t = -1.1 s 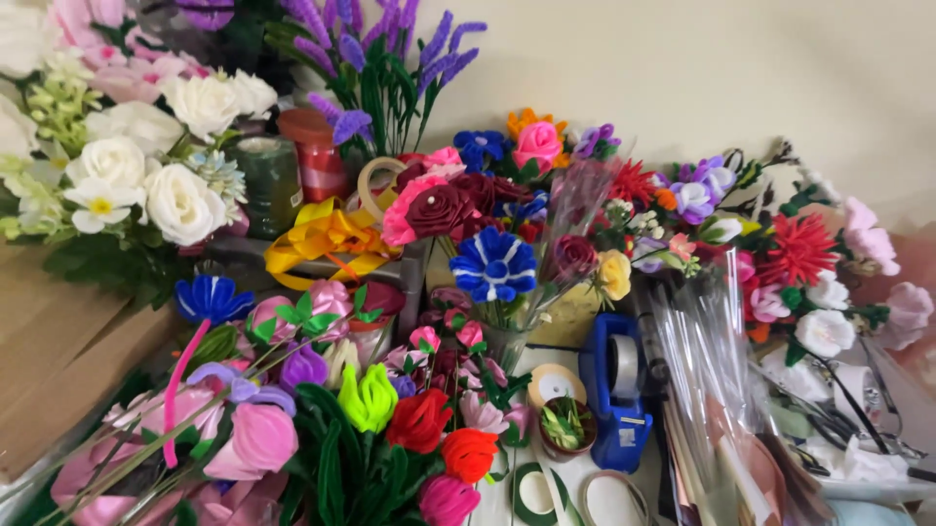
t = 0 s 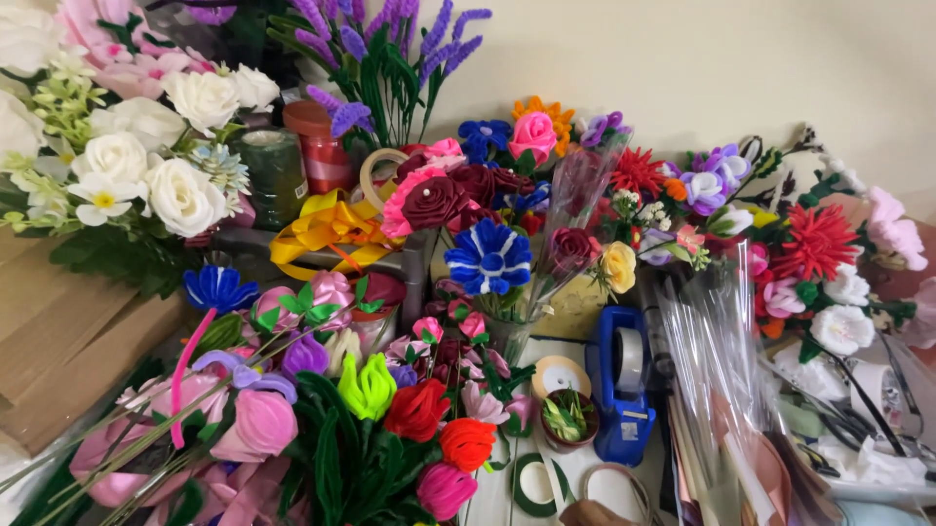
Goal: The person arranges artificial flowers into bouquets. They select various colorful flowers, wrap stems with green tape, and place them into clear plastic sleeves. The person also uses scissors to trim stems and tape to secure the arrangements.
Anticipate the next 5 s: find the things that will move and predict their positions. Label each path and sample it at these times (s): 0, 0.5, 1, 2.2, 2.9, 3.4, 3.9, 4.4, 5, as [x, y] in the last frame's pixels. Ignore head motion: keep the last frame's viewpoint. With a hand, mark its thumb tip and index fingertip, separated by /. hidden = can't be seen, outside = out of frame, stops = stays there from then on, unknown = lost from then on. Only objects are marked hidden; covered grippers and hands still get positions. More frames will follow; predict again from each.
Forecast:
pink rosebud on wire stem: [519, 408] [522, 414] [565, 459] [503, 478] [500, 475] [507, 474] stops

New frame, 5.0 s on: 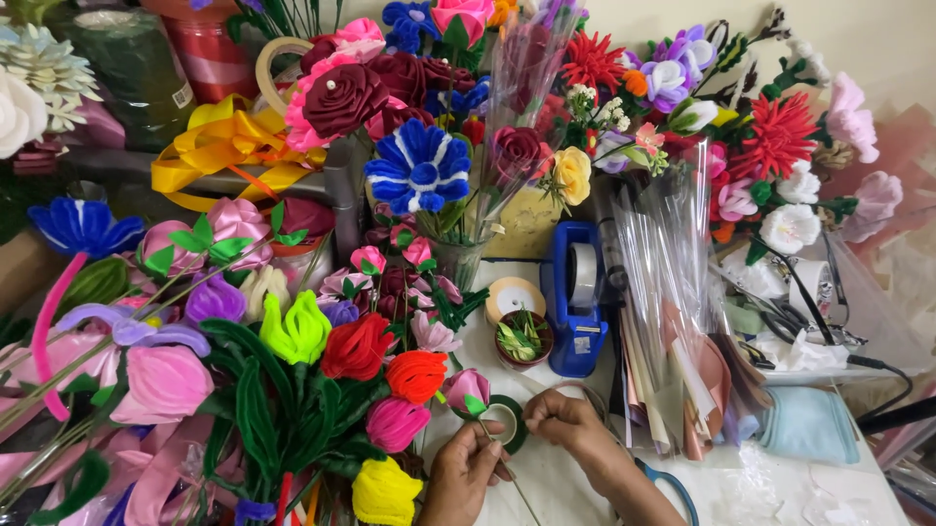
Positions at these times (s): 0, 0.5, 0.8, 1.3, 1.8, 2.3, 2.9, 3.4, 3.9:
pink rosebud on wire stem: [468, 393] [471, 369] [476, 370] [475, 372] stops
strip of green floral tape: [524, 419] [514, 427] [508, 426] [549, 431] [541, 425] [532, 423] [527, 431] [517, 436] [512, 427]
cream ribbon strip: hidden hidden hidden [550, 379] [550, 407] stops
left hand: [495, 444]/[502, 432] [494, 419]/[504, 399] [498, 424]/[502, 400] [492, 423]/[500, 400] [493, 424]/[499, 400] [496, 427]/[501, 399] [495, 429]/[502, 399] [497, 430]/[503, 400] [513, 431]/[506, 413]
right hand: [531, 426]/[536, 428] [527, 411]/[527, 419] [523, 422]/[506, 420] [564, 389]/[550, 393] [543, 440]/[560, 429] [536, 421]/[542, 432] [532, 408]/[517, 424] [528, 421]/[511, 421] [533, 408]/[495, 412]

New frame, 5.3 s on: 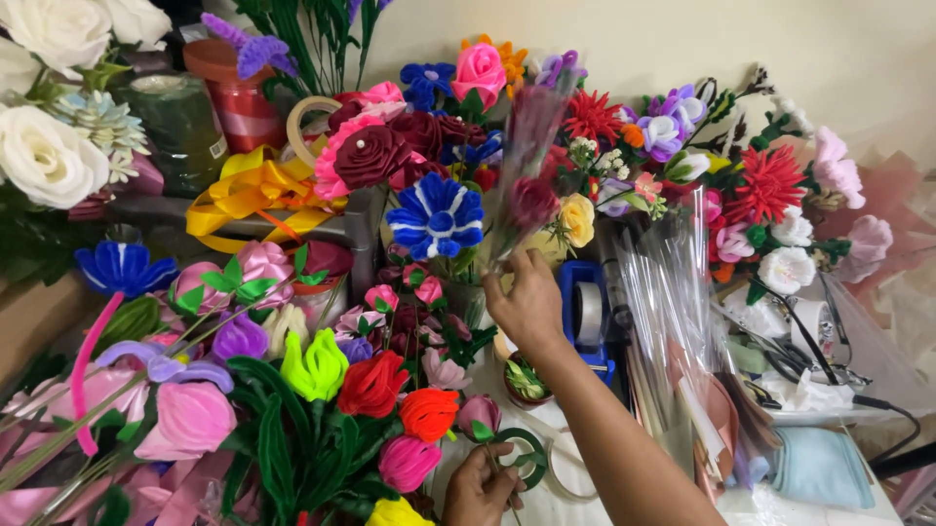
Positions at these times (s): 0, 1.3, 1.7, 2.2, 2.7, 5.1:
sleeved red rose with cream bow: [526, 215] [694, 112] [684, 208] [662, 253] [615, 307] hidden
left hand: [511, 468]/[512, 451] [519, 469]/[516, 449] [515, 468]/[509, 449] [524, 469]/[553, 456] [576, 481]/[584, 479] unknown
right hand: [486, 274]/[500, 268] [599, 167]/[596, 177] [642, 257]/[620, 268] [629, 347]/[605, 362] [595, 391]/[573, 408] unknown

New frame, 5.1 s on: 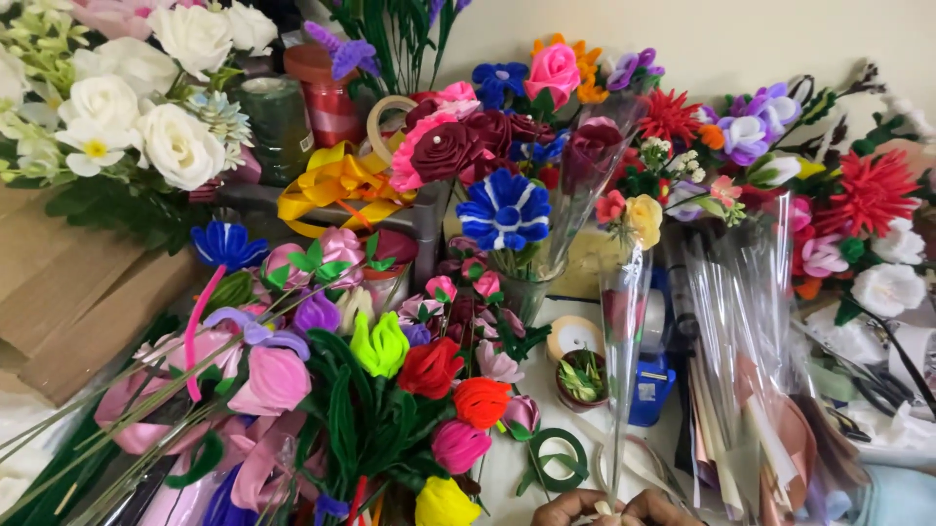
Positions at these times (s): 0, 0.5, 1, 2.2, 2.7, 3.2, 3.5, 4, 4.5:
sleeved red rose with cream bow: hidden [658, 364] [685, 344] [716, 316] [789, 186] [709, 174] [715, 174] [805, 172] [803, 189]
sleeved dark red rose: [582, 183] [582, 183] [582, 183] [632, 166] [712, 81] [689, 125] [698, 132] [758, 136] [749, 153]
sleeved pink rosebud: hidden hidden hidden hidden [600, 162] [600, 162] [600, 162] [588, 160] [581, 142]

